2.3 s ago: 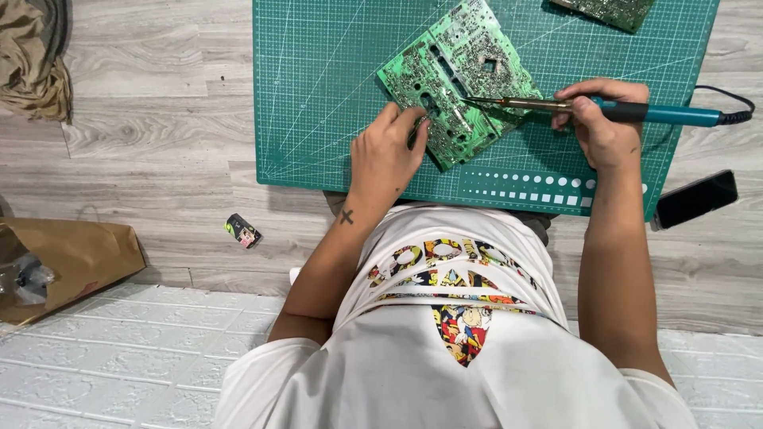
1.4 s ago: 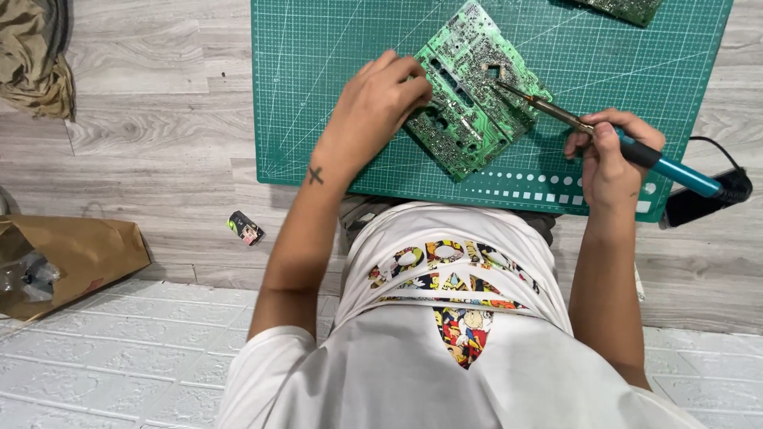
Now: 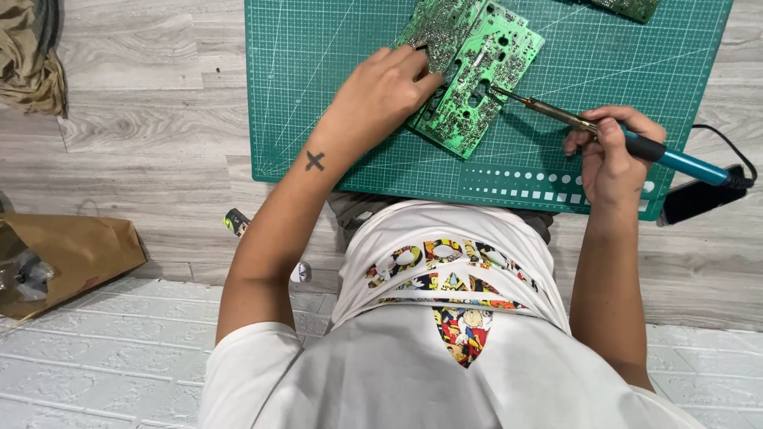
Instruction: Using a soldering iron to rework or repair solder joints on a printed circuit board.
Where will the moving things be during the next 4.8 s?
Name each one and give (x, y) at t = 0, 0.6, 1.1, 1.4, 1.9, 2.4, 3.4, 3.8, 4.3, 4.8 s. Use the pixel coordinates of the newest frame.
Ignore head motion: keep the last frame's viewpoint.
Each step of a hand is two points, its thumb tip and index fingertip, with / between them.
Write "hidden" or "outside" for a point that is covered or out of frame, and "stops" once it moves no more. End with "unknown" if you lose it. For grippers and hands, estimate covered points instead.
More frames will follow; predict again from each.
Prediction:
teal soldering iron: (620, 138) (624, 136) (625, 127) (621, 114) (620, 72) (619, 80) (635, 79) (641, 77) (639, 73) (637, 71)
light green slotted circuit board: (463, 66) (464, 66) (461, 100) (461, 104) (458, 98) stops
metal tweezers: (421, 50) (439, 57) (456, 63) (457, 67) (421, 78) (388, 89) (424, 48) (426, 50) (426, 50) (433, 52)
left hand: (406, 86)/(424, 81) (437, 81)/(421, 94) (436, 97)/(405, 123) (439, 102)/(406, 118) (416, 93)/(417, 80) (397, 91)/(399, 80) (480, 112)/(480, 85) (457, 86)/(453, 81) (373, 31)/(377, 38) (441, 58)/(433, 46)
right hand: (602, 115)/(585, 118) (602, 113)/(586, 115) (602, 112)/(585, 114) (595, 103)/(581, 108) (586, 66)/(574, 76) (590, 70)/(575, 83) (611, 74)/(594, 68) (619, 69)/(599, 66) (616, 64)/(592, 62) (608, 60)/(589, 63)

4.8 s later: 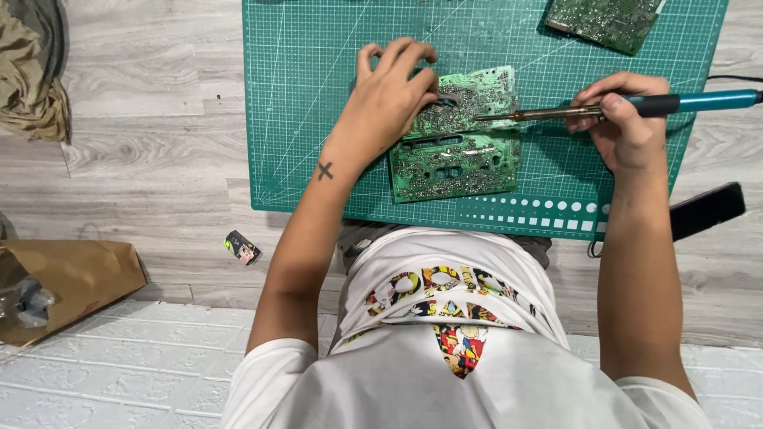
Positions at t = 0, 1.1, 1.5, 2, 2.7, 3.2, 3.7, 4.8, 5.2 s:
teal soldering iron: (627, 107) (616, 114) (619, 113) (621, 78) (629, 53) (636, 47) (629, 51) (633, 48) (633, 46)
light green slotted circuit board: (453, 136) (451, 133) (462, 119) (462, 105) (462, 93) (462, 88) (459, 87) (462, 64) (457, 68)
metal tweezers: (427, 93) hidden hidden hidden hidden hidden (403, 63) (403, 69) (403, 63)
left hand: (435, 94)/(427, 84) (405, 163)/(400, 154) (400, 115)/(393, 120) (401, 69)/(392, 76) (419, 77)/(394, 84) (416, 70)/(400, 73) (421, 76)/(425, 54) (431, 77)/(428, 69) (421, 72)/(429, 65)
right hand: (599, 97)/(580, 97) (578, 105)/(565, 102) (580, 104)/(566, 107) (578, 81)/(562, 87) (591, 55)/(571, 66) (605, 46)/(577, 54) (600, 48)/(571, 56) (605, 43)/(577, 52) (605, 35)/(576, 44)

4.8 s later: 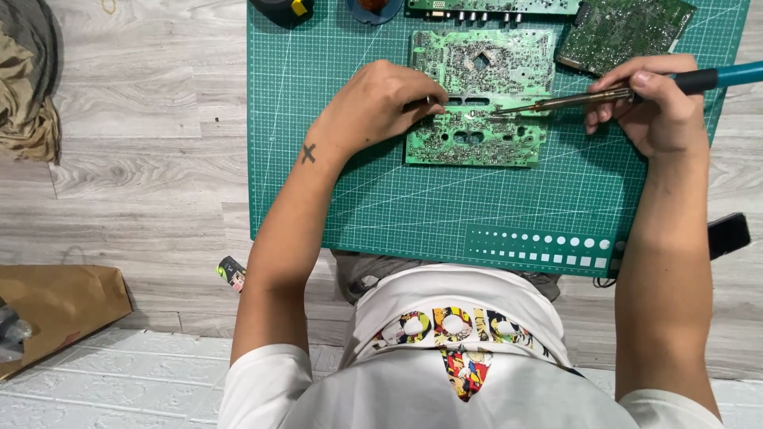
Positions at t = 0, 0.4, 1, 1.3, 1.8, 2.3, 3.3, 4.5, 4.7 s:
teal soldering iron: (656, 87) (654, 84) (646, 87) (643, 88) (643, 89) (639, 90) (633, 91) (624, 95) (624, 95)
metal tweezers: (420, 105) (419, 98) (413, 101) (413, 99) (413, 99) (414, 95) (412, 74) stops
left hand: (446, 111)/(443, 103) (435, 105)/(444, 99) (435, 112)/(445, 103) (436, 111)/(444, 103) (437, 109)/(444, 103) (440, 105)/(442, 97) (438, 80)/(450, 58) (441, 86)/(446, 73) (440, 86)/(447, 73)
right hand: (627, 81)/(595, 87) (626, 73)/(594, 80) (614, 78)/(587, 87) (612, 80)/(587, 91) (608, 82)/(582, 91) (605, 82)/(580, 93) (603, 84)/(575, 93) (595, 87)/(568, 95) (593, 88)/(568, 96)

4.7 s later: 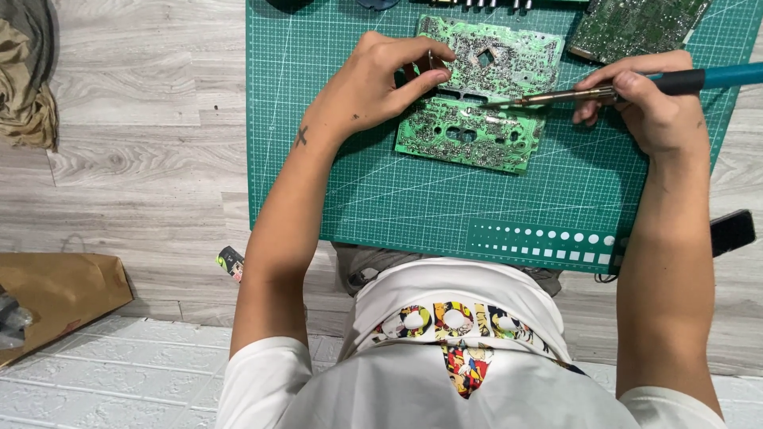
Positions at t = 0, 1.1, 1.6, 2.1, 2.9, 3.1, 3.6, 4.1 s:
teal soldering iron: (638, 87) (655, 79) (652, 85) (645, 91) stops
light green slotted circuit board: (478, 95) (479, 97) (470, 109) (469, 109) (469, 109) (469, 110) stops
left hand: (447, 75)/(454, 62) (443, 73)/(450, 76) (438, 69)/(449, 77) (442, 82)/(446, 74) (442, 85)/(439, 79) (442, 85)/(439, 80) (441, 77)/(438, 78) (443, 71)/(454, 58)
right hand: (607, 79)/(579, 87) (623, 71)/(596, 85) (619, 79)/(595, 91) (611, 89)/(585, 98) (606, 88)/(581, 97) (606, 88)/(581, 97) (608, 87)/(581, 95) (609, 91)/(585, 99)

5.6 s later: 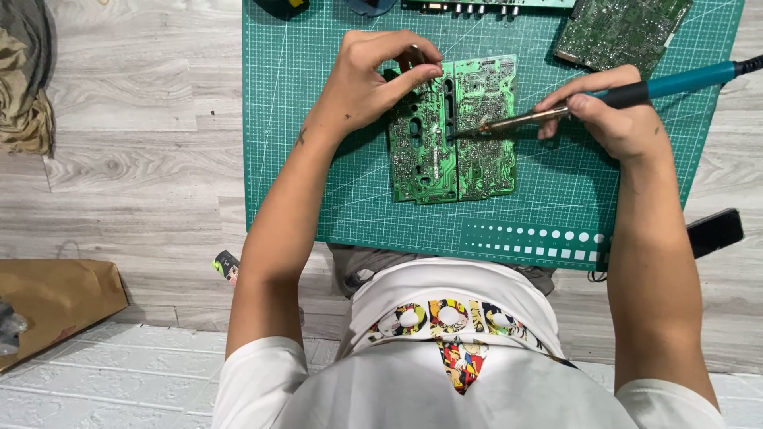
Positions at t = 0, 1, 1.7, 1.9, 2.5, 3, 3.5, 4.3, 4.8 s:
teal soldering iron: (596, 102) (592, 107) (593, 106) (593, 105) (590, 106) (588, 106) (586, 108) (583, 112) (606, 102)
metal tweezers: (416, 56) (416, 56) (418, 57) (419, 58) (418, 60) (423, 65) (420, 66) (422, 67) (427, 70)
left hand: (440, 69)/(437, 64) (439, 67)/(445, 57) (439, 68)/(451, 59) (438, 68)/(450, 64) (435, 70)/(449, 66) (441, 74)/(450, 69) stops
right hand: (562, 105)/(540, 107) (556, 111)/(536, 112) (559, 110)/(536, 113) (562, 110)/(537, 113) (556, 111)/(534, 114) (556, 111)/(532, 114) (552, 115)/(532, 117) (549, 122)/(529, 121) (576, 101)/(550, 108)

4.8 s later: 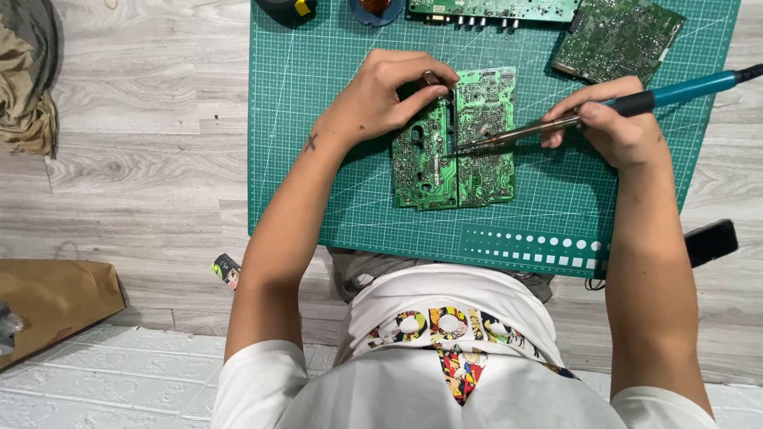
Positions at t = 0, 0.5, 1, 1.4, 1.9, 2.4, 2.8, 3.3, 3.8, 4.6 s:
teal soldering iron: (603, 112) (605, 112) (599, 113) (597, 115) (593, 113) (592, 114) (594, 114) (594, 111) (602, 113) (623, 101)
light green slotted circuit board: (454, 139) (453, 137) (454, 137) (454, 136) (454, 135) (454, 135) (454, 135) (452, 135) (453, 145) (459, 124)
metal tweezers: (430, 79) (433, 75) (433, 72) (433, 70) (432, 69) (432, 68) (432, 68) (434, 68) (425, 73) (411, 72)
left hand: (447, 91)/(455, 82) (451, 89)/(449, 80) (450, 88)/(445, 78) (450, 88)/(445, 77) (450, 87)/(445, 76) (450, 87)/(445, 76) (449, 87)/(444, 77) (450, 87)/(447, 70) (443, 93)/(437, 82) (435, 89)/(421, 73)
right hand: (575, 111)/(549, 117) (575, 111)/(552, 114) (565, 113)/(546, 116) (565, 115)/(542, 120) (561, 115)/(540, 118) (561, 118)/(539, 118) (562, 115)/(540, 123) (560, 116)/(536, 117) (566, 117)/(546, 126) (593, 96)/(572, 106)

